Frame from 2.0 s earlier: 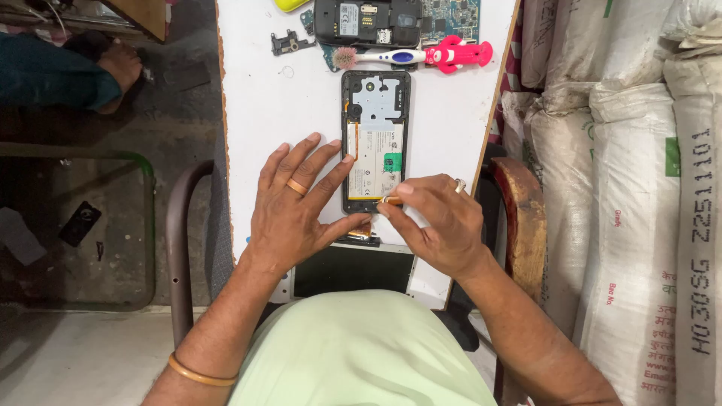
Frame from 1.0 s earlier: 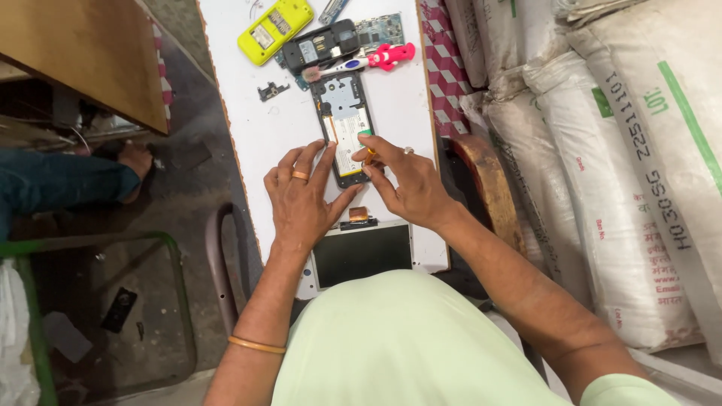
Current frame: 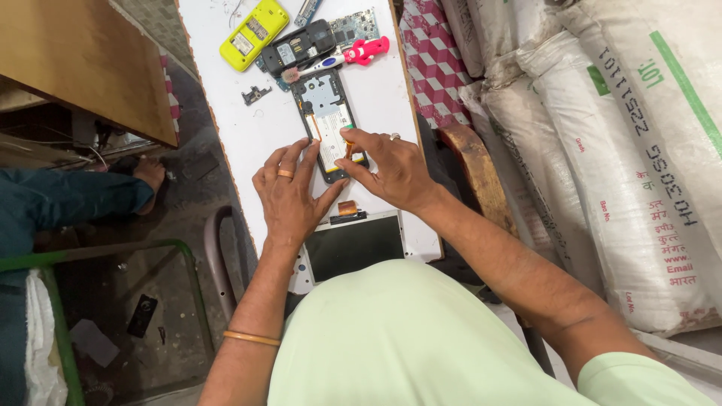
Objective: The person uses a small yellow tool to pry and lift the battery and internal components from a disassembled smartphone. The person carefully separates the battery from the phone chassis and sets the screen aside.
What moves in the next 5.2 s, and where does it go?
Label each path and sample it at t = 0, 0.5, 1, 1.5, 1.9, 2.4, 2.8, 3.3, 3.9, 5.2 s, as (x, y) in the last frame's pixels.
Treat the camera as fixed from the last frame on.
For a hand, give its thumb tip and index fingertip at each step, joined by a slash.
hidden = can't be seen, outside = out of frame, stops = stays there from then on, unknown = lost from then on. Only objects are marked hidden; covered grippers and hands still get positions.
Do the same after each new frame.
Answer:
small yellow-orange screwdriver: (349, 149) (345, 157) (357, 152) (356, 148) (353, 146) (355, 152) (365, 145) (373, 144) (377, 143) (362, 151)
right hand: (341, 165)/(347, 129) (346, 166)/(341, 143) (351, 164)/(354, 133) (347, 163)/(351, 127) (346, 162)/(352, 123) (350, 168)/(350, 133) (362, 160)/(374, 118) (369, 161)/(383, 116) (372, 160)/(387, 115) (358, 168)/(366, 135)

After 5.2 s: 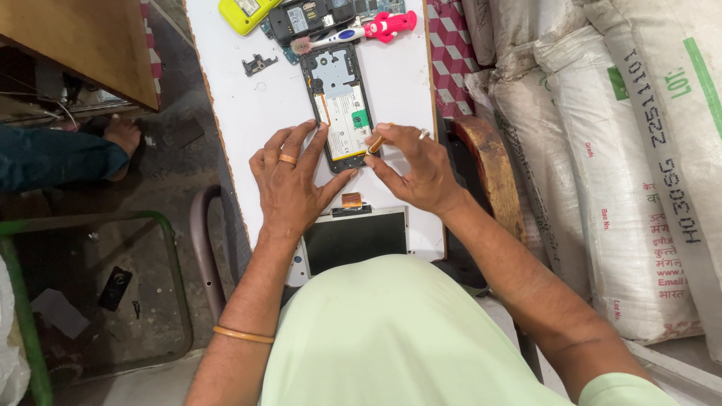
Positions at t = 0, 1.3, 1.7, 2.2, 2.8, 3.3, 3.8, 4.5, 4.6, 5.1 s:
small yellow-orange screwdriver: (375, 144) (376, 139) (368, 144) (377, 145) (374, 152) (383, 145) (380, 141) (372, 154) (366, 158) (365, 161)
left hand: (354, 178)/(325, 134) (354, 177)/(325, 131) (354, 177)/(326, 133) (355, 177)/(326, 133) (355, 176)/(326, 133) (355, 178)/(326, 132) (355, 177)/(325, 132) (353, 182)/(327, 134) (356, 189)/(334, 139) (367, 175)/(339, 135)
right hand: (367, 161)/(381, 128) (369, 157)/(382, 116) (362, 161)/(372, 130) (364, 163)/(392, 132) (370, 165)/(383, 142) (374, 158)/(400, 130) (369, 153)/(396, 120) (372, 165)/(379, 143) (378, 163)/(374, 143) (365, 171)/(371, 154)

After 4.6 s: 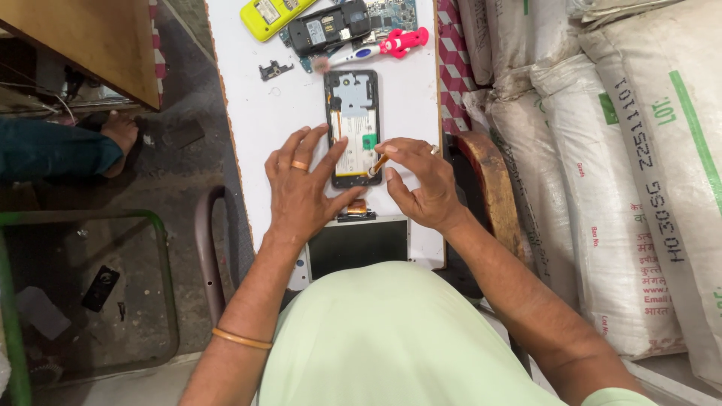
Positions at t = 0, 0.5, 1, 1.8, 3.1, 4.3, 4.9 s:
small yellow-orange screwdriver: (378, 165) (377, 168) (390, 161) (384, 169) (388, 160) (405, 139) (403, 141)
left hand: (361, 195)/(344, 145) (372, 182)/(349, 142) (367, 187)/(350, 141) stops
right hand: (388, 170)/(388, 150) (375, 177)/(385, 161) (384, 170)/(403, 151) (380, 178)/(397, 161) (377, 174)/(401, 150) (393, 155)/(425, 117) (390, 158)/(421, 118)

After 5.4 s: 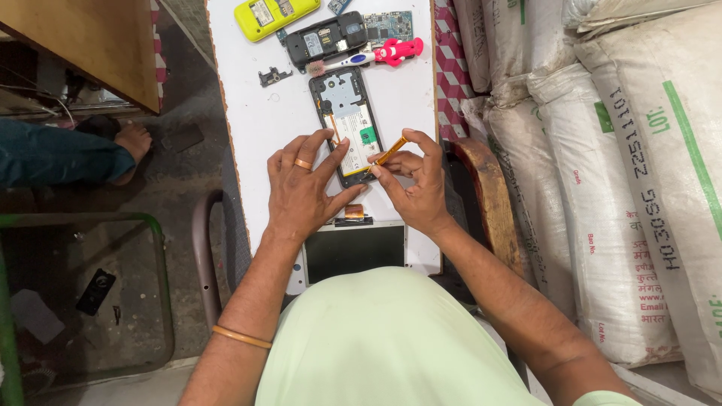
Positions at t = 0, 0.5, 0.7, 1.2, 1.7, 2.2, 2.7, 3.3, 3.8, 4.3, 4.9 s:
small yellow-orange screwdriver: (387, 153) (365, 176) (365, 175) (370, 169) (369, 168) (368, 169) (369, 165) (377, 155) (381, 155) (382, 158) (374, 165)
right hand: (378, 170)/(403, 134) (361, 185)/(369, 170) (358, 184)/(373, 167) (365, 181)/(377, 158) (368, 180)/(376, 154) (366, 182)/(376, 155) (368, 180)/(374, 153) (366, 171)/(390, 138) (370, 167)/(398, 134) (371, 172)/(398, 140) (362, 181)/(387, 158)

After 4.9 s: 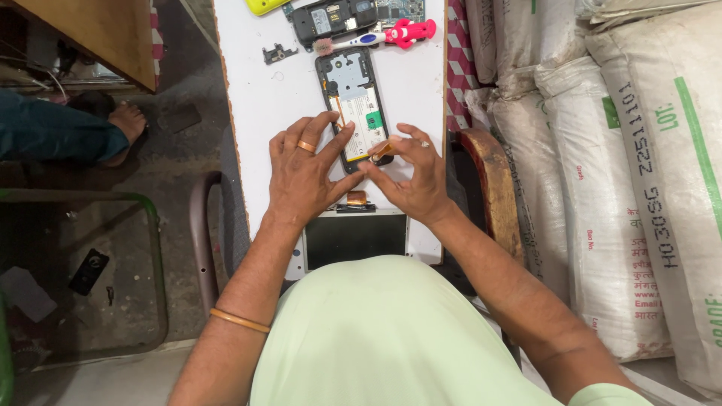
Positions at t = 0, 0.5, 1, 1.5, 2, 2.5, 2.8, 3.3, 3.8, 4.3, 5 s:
small yellow-orange screwdriver: (381, 151) (376, 155) (376, 153) (380, 147) (396, 142) (379, 142) (378, 139) (350, 162) (348, 160) (346, 161) (355, 158)
right hand: (366, 168)/(396, 144) (367, 166)/(386, 141) (372, 167)/(386, 142) (367, 160)/(393, 128) (383, 159)/(416, 121) (366, 163)/(396, 120) (365, 160)/(395, 118) (345, 174)/(354, 152) (350, 174)/(348, 149) (347, 175)/(345, 152) (350, 176)/(360, 145)

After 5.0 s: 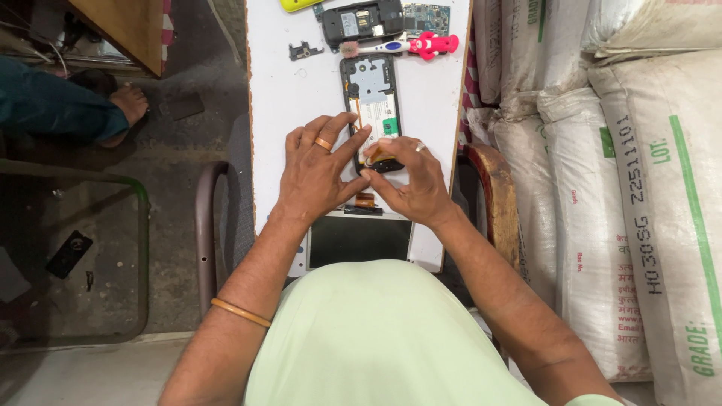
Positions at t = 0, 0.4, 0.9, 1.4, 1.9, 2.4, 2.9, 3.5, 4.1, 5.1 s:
left hand: (373, 182)/(368, 133) (373, 180)/(368, 133) (374, 181)/(368, 133) (374, 182)/(368, 134) (374, 181)/(368, 134) (372, 187)/(365, 141) (363, 183)/(356, 134) (360, 181)/(354, 139) stops
right hand: (366, 175)/(383, 144) (368, 171)/(381, 140) (367, 167)/(391, 131) (367, 169)/(383, 133) (369, 168)/(384, 137) (373, 178)/(379, 151) (371, 166)/(387, 134) (369, 167)/(382, 135) (369, 168)/(390, 133) (363, 173)/(378, 154)

